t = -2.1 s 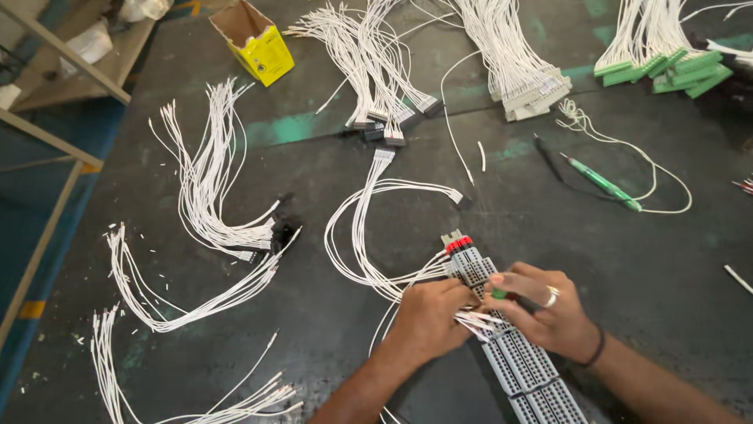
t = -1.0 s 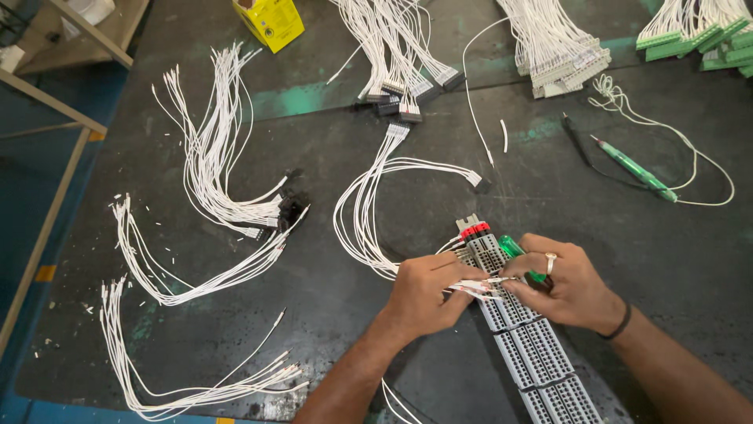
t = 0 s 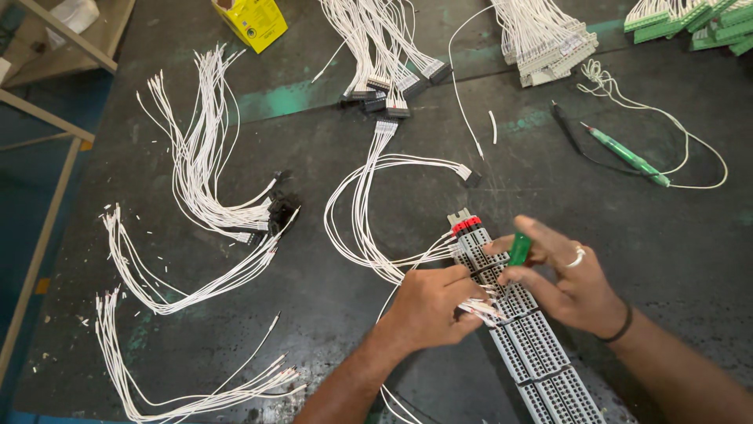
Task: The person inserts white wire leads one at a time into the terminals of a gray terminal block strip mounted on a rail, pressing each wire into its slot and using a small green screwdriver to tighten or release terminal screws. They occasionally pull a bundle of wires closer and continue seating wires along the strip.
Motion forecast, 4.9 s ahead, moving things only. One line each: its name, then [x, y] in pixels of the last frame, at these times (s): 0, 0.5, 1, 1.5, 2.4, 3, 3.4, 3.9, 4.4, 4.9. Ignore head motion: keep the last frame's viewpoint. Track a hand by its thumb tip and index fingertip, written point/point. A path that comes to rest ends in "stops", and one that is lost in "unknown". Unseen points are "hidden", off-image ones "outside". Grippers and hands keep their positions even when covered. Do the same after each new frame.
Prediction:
small green screwdriver: [518, 253] [494, 297] [511, 291] [496, 244] [527, 214] [507, 234] [498, 244] [486, 256] [566, 223] [510, 248]
left hand: [481, 313]/[482, 302] [480, 310]/[484, 297] [487, 314]/[488, 299] [458, 285]/[467, 271] [472, 282]/[466, 276] [472, 283]/[464, 278] [480, 284]/[474, 276] [478, 279]/[467, 273] [461, 283]/[467, 270] [472, 294]/[475, 286]
right hand: [514, 273]/[519, 218] [500, 309]/[485, 297] [499, 293]/[504, 266] [507, 265]/[493, 262] [515, 255]/[502, 231] [505, 252]/[505, 207] [488, 273]/[483, 259] [481, 268]/[475, 238] [556, 228]/[567, 204] [505, 303]/[499, 271]

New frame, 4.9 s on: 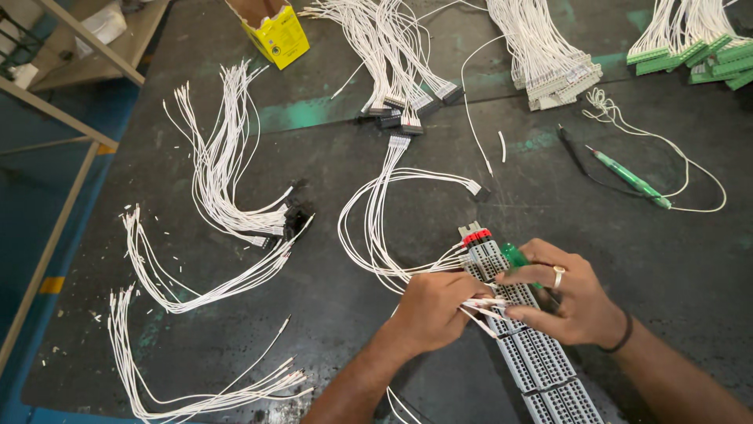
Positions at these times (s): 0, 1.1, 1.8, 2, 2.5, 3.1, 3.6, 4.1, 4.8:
small green screwdriver: [518, 260] [544, 241] [508, 278] [499, 280] [515, 249] [515, 263] [517, 257] [519, 244] [500, 267]
left hand: [480, 304]/[483, 296] [486, 303]/[481, 295] [486, 304]/[486, 289] [485, 307]/[483, 290] [468, 304]/[471, 289] [479, 295]/[484, 282] [476, 290]/[473, 280] [472, 292]/[469, 287] [484, 286]/[482, 274]
right hand: [512, 313]/[507, 281] [542, 257]/[544, 218] [495, 290]/[500, 260] [492, 291]/[495, 263] [522, 273]/[510, 268] [505, 296]/[508, 284] [507, 291]/[509, 270] [512, 261]/[525, 214] [489, 282]/[488, 267]

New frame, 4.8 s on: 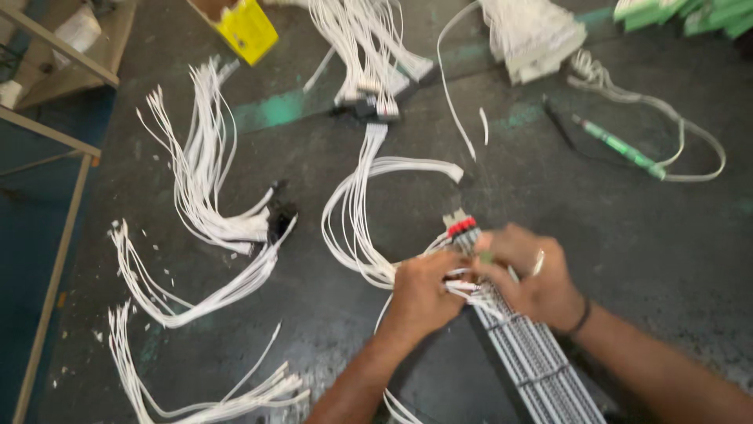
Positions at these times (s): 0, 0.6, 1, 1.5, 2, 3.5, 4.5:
small green screwdriver: [485, 256] [503, 270] [531, 224] [491, 259] [526, 217] [489, 270] [505, 253]
left hand: [472, 275]/[469, 263] [471, 290]/[469, 280] [456, 295]/[466, 270] [473, 298]/[476, 279] [473, 302]/[472, 292] [484, 286]/[475, 279] [477, 291]/[477, 281]
right hand: [476, 271]/[472, 257] [498, 266]/[503, 254] [535, 244]/[523, 242] [496, 299]/[490, 282] [519, 252]/[505, 233] [491, 273]/[487, 250] [504, 288]/[499, 275]

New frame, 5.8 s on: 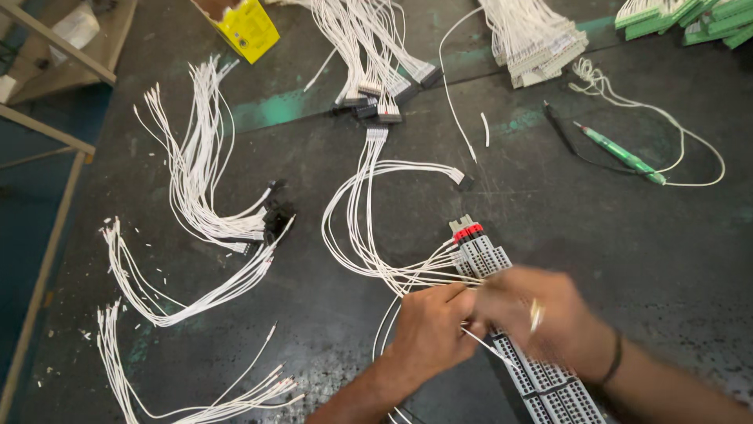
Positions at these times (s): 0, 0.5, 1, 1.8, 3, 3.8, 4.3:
small green screwdriver: hidden [495, 287] [516, 287] [522, 256] [512, 269] [583, 253] [554, 262]
left hand: [484, 319]/[474, 308] [485, 307]/[480, 299] [487, 306]/[479, 296] [477, 297]/[476, 288] [490, 320]/[486, 312] [492, 322]/[478, 305] [509, 371]/[449, 291]
right hand: [496, 309]/[485, 290] [493, 296]/[487, 271] [518, 328]/[510, 309] [511, 298]/[508, 281] [512, 285]/[511, 240] [552, 259]/[573, 242] [541, 277]/[589, 235]

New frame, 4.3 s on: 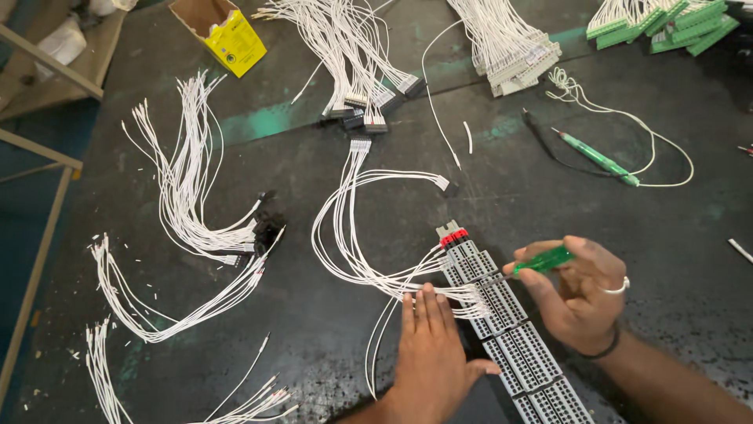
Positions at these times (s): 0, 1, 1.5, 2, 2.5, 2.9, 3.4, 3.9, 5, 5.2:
small green screwdriver: [537, 264] [522, 261] [530, 268] [510, 269] [516, 276] [530, 280] [542, 257] [524, 221] [549, 290] [548, 289]
gray terminal block strip: [513, 342] [513, 342] [505, 344] [507, 342] [508, 343] [506, 341] [503, 321] [495, 303] [502, 303] [502, 303]
white wire harness with black connector: [345, 233] [349, 234] [344, 238] [341, 237] [342, 236] [344, 235] [342, 231] [333, 229] [332, 220] [332, 220]
left hand: [500, 372]/[438, 296] [476, 284]/[456, 303] [458, 312]/[461, 321] [457, 312]/[461, 320] [457, 309]/[460, 319] [458, 304]/[463, 317] [454, 269]/[454, 280] [450, 253]/[451, 257] [523, 57]/[525, 39] [521, 29]/[523, 26]
right hand: [526, 279]/[568, 236] [515, 273]/[550, 236] [524, 282]/[562, 242] [509, 279]/[536, 246] [509, 287]/[537, 251] [516, 290]/[541, 252] [524, 257]/[536, 225] [507, 225]/[512, 196] [491, 224]/[494, 216] [490, 222]/[494, 216]

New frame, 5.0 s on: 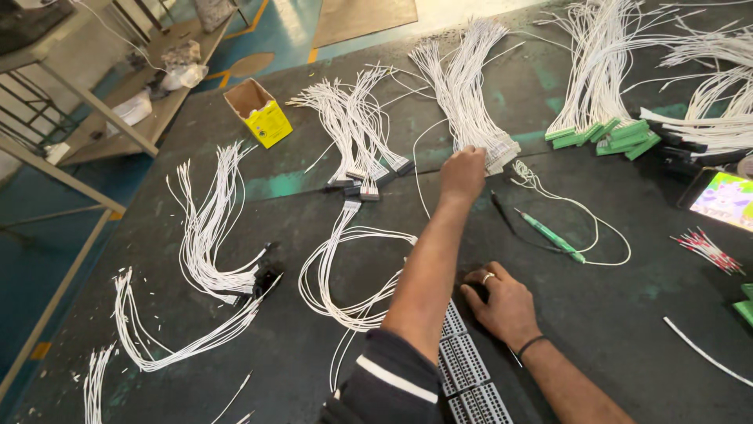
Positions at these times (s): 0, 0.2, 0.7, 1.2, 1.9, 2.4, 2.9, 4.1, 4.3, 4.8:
small green screwdriver: [515, 357] [515, 357] [503, 326] [492, 298] stops
white wire harness with beige connector: [468, 112] [469, 106] [628, 227] outside [384, 355] [381, 421] outside outside stops
left hand: [488, 154]/[490, 141] [484, 134]/[486, 132] [486, 292]/[519, 287] [386, 391]/[373, 398] [206, 318]/[191, 317] [368, 290]/[371, 290] [411, 319]/[421, 315] [409, 324]/[407, 302] stops
right hand: [465, 289]/[469, 283] [464, 288]/[469, 282] [458, 289]/[464, 278] outside/[410, 358] [586, 326]/[565, 378] [425, 345]/[419, 374] [455, 306]/[443, 279] [443, 313]/[430, 293] stops

